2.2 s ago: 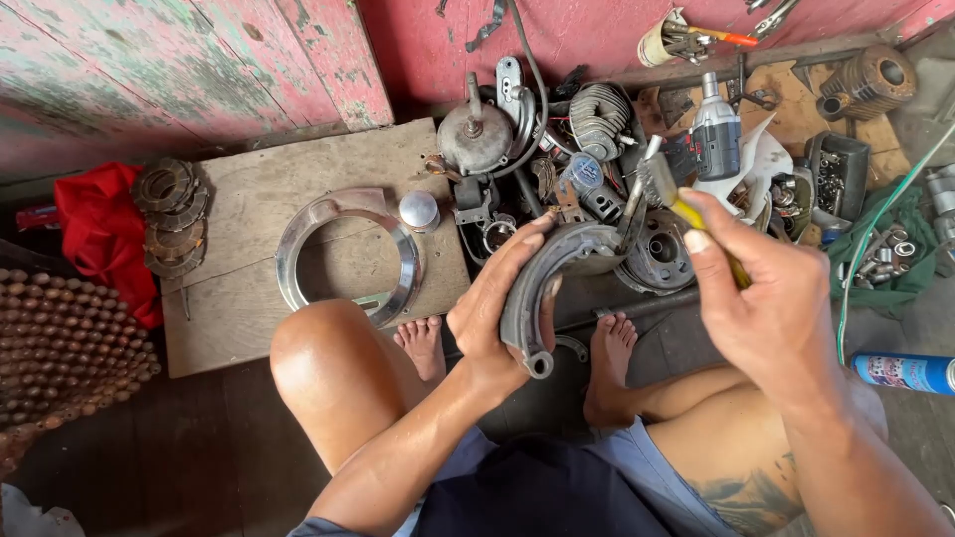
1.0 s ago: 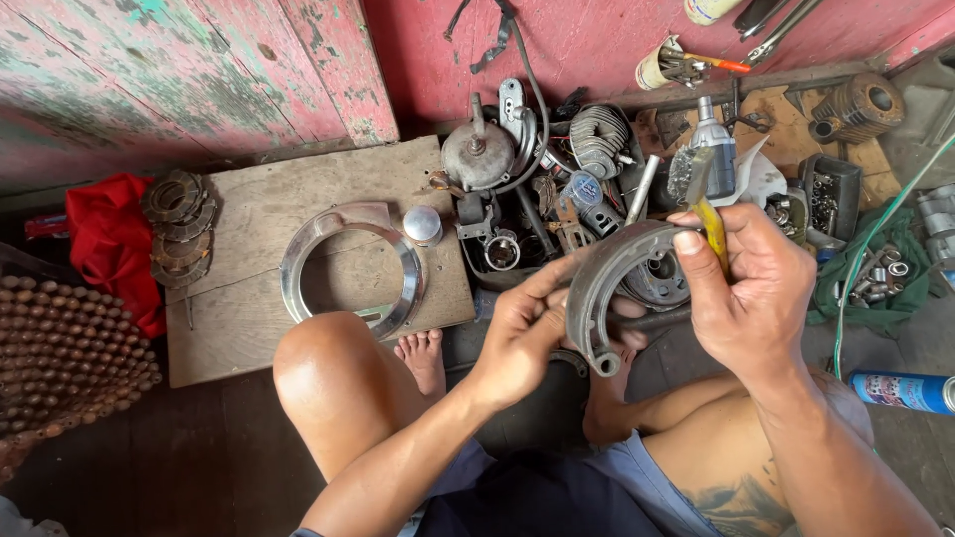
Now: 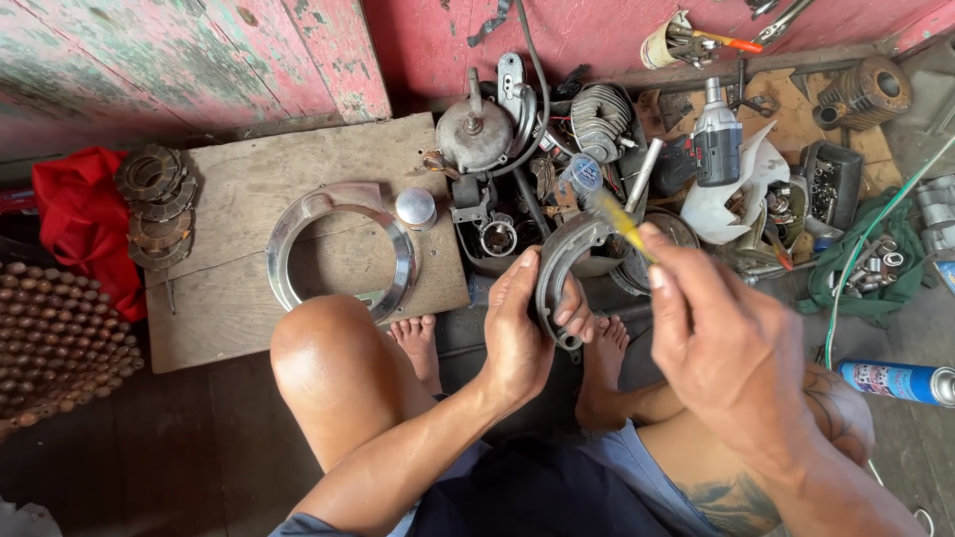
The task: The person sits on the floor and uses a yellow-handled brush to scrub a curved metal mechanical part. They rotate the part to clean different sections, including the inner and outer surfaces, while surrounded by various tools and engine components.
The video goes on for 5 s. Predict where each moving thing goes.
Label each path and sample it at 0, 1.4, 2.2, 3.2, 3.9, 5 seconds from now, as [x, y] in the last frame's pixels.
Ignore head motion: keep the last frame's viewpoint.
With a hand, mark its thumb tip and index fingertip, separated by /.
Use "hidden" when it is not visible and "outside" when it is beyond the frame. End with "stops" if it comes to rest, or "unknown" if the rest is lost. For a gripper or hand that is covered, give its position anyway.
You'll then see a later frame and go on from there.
yellow-handled wire brush: [634, 239] [649, 218] [595, 257] [605, 268] [637, 238] [604, 253]
left hand: [535, 255]/[546, 298] [531, 266]/[561, 285] [520, 258]/[556, 279] [531, 252]/[560, 294] [523, 252]/[562, 286] [519, 256]/[554, 292]
right hand: [658, 275]/[650, 245] [671, 255]/[664, 219] [622, 295]/[614, 270] [635, 301]/[623, 272] [661, 273]/[654, 249] [630, 294]/[625, 266]

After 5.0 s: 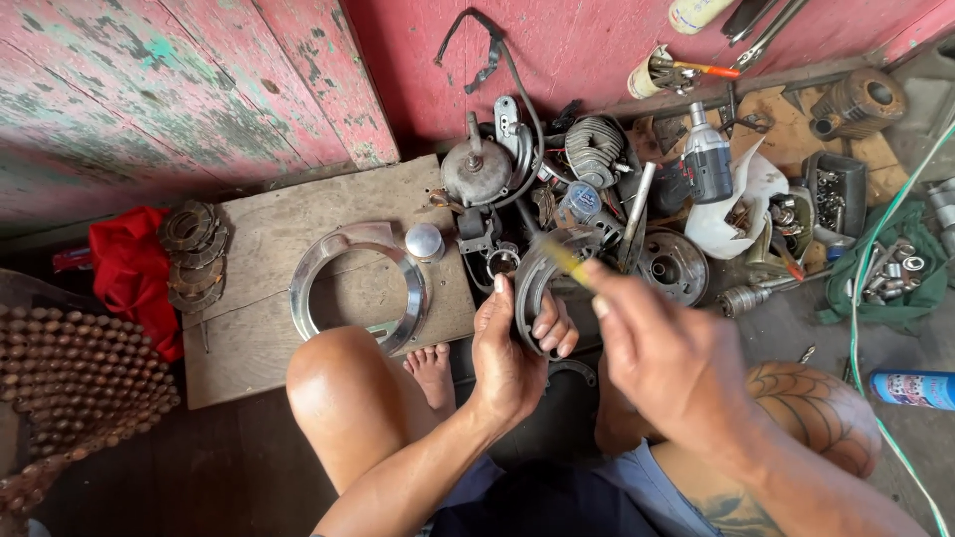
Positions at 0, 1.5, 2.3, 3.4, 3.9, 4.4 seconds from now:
curved gray metal brake shoe: [534, 272] [524, 272] [536, 271] [517, 255] [527, 255] [530, 256]
yellow-handled wire brush: [579, 270] [642, 250] [636, 264] [567, 295] [580, 280] [583, 277]
left hand: [504, 277]/[538, 308] [489, 283]/[533, 320] [505, 283]/[539, 313] [513, 283]/[538, 280] stops
right hand: [605, 305]/[598, 281] [654, 275]/[654, 253] [640, 289]/[636, 250] [575, 321]/[564, 287] [584, 302]/[585, 281] [584, 295]/[579, 270]

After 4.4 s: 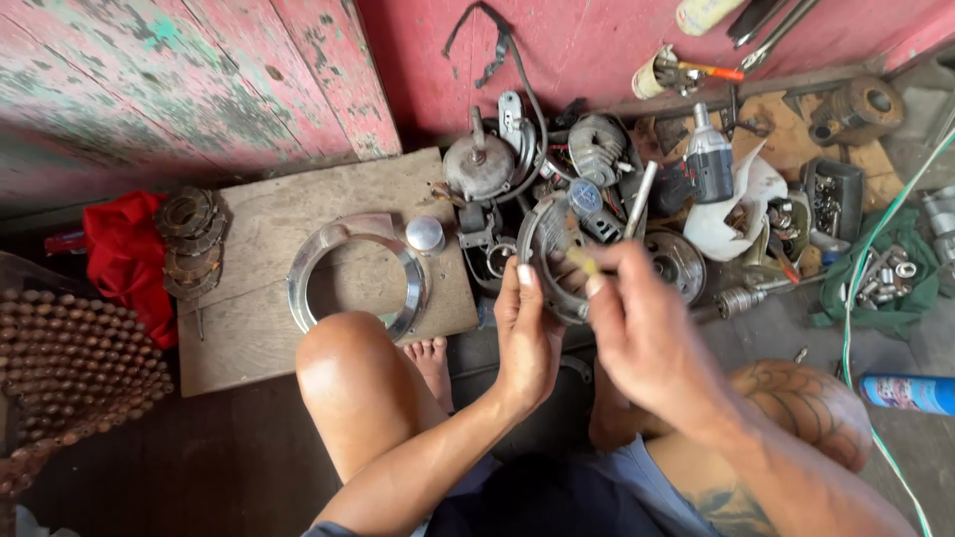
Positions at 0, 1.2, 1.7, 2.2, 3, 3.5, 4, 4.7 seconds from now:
curved gray metal brake shoe: [536, 248] [529, 220] [512, 221] [514, 234] [512, 229] [548, 240] [531, 243] [506, 236]
yellow-handled wire brush: [589, 268] [577, 294] [576, 313] [580, 315] [558, 300] [599, 299] [580, 310] [594, 327]
left hand: [527, 273]/[548, 267] [519, 244]/[551, 228] [496, 239]/[535, 220] [502, 237]/[529, 252] [488, 234]/[540, 229] [532, 251]/[568, 245] [509, 239]/[571, 232] [462, 223]/[557, 218]
right hand: [590, 286]/[586, 262] [600, 335]/[579, 307] [592, 338]/[565, 316] [595, 337]/[570, 316] [577, 324]/[552, 302] [610, 318]/[592, 299] [603, 338]/[580, 312] [618, 370]/[605, 325]

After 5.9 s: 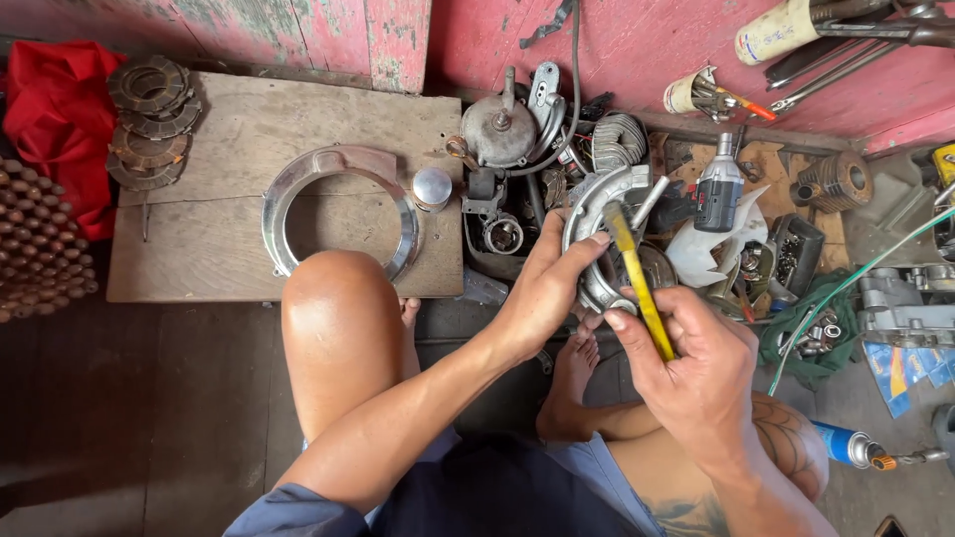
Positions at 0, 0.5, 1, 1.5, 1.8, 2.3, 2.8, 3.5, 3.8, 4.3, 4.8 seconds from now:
curved gray metal brake shoe: [583, 221] [600, 264] [594, 261] [610, 271] [609, 263] [601, 242] [604, 236] [609, 236] [609, 240] [615, 233] [620, 226]
yellow-handled wire brush: [637, 279] [683, 288] [655, 289] [640, 298] [642, 295] [662, 273] [695, 275] [693, 272] [691, 278] [679, 269] [688, 263]
left hand: [603, 238]/[593, 235] [602, 305]/[611, 252] [586, 279]/[604, 248] [576, 303]/[627, 259] [577, 294]/[615, 247] [573, 281]/[590, 224] [580, 273]/[598, 217] [593, 269]/[613, 219] [591, 272]/[617, 224] [594, 265]/[618, 216] [617, 251]/[624, 210]
right hand: [613, 314]/[641, 314] [726, 318]/[700, 268] [690, 308]/[698, 313] [679, 315]/[682, 316] [672, 308]/[678, 318] [689, 290]/[692, 302] [726, 296]/[729, 301] [723, 291]/[721, 294] [730, 289]/[721, 299] [709, 276]/[713, 302] [725, 266]/[719, 299]

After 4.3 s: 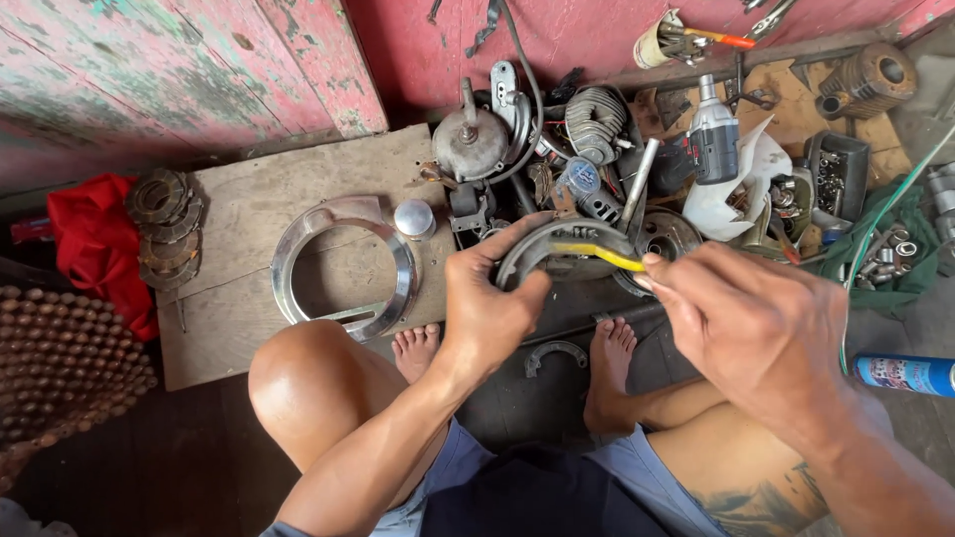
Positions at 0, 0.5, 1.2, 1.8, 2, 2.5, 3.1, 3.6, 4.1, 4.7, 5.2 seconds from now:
yellow-handled wire brush: [621, 261] [628, 254] [642, 265] [616, 275] [630, 269] [656, 268] [631, 268] [636, 268] [638, 273] [629, 270] [630, 261]
left hand: [540, 275]/[555, 218] [556, 258]/[556, 212] [535, 285]/[546, 221] [535, 285]/[556, 223] [541, 282]/[556, 220] [548, 277]/[564, 216] [534, 282]/[550, 216] [533, 285]/[551, 217] [533, 287]/[553, 223] [537, 281]/[543, 217] [546, 279]/[548, 215]
right hand: [653, 262]/[664, 288] [666, 248]/[668, 284] [681, 274]/[688, 285] [658, 275]/[663, 300] [668, 266]/[676, 292] [707, 273]/[710, 292] [678, 270]/[673, 297] [673, 278]/[686, 299] [675, 278]/[692, 312] [660, 273]/[674, 303] [668, 255]/[672, 299]

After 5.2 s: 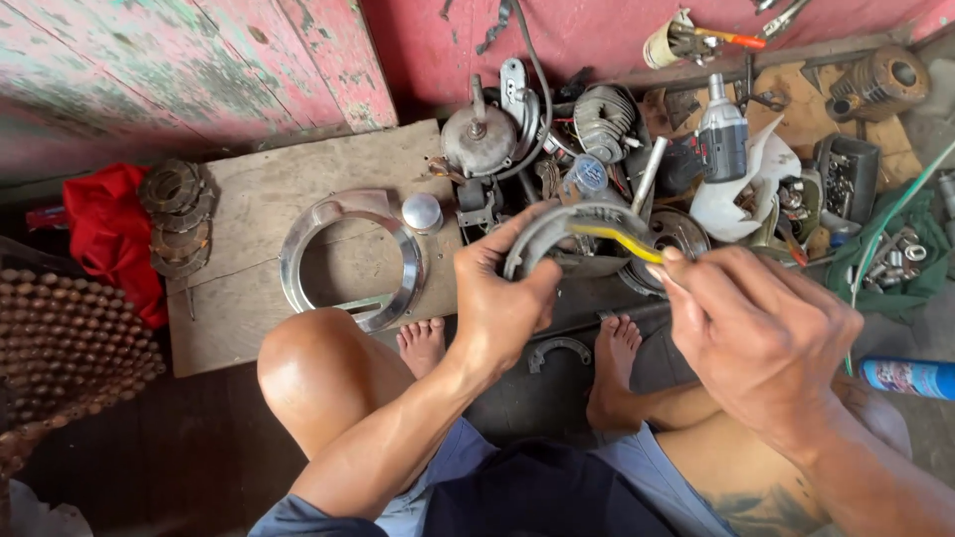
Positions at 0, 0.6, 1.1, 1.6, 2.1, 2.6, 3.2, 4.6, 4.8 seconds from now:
yellow-handled wire brush: [639, 249] [654, 257] [646, 254] [644, 250] [659, 253] [627, 250] [644, 259] [607, 274] [626, 266]
left hand: [554, 267]/[557, 204] [551, 264]/[561, 208] [560, 260]/[567, 201] [547, 265]/[558, 207] [557, 265]/[563, 206] [550, 263]/[554, 207] [531, 269]/[534, 210] [551, 276]/[562, 222] [552, 279]/[568, 218]
right hand: [677, 244]/[680, 288] [694, 264]/[699, 290] [681, 244]/[695, 307] [682, 256]/[678, 273] [697, 261]/[708, 304] [649, 246]/[681, 290] [681, 260]/[681, 293] [629, 263]/[636, 296] [639, 271]/[680, 291]

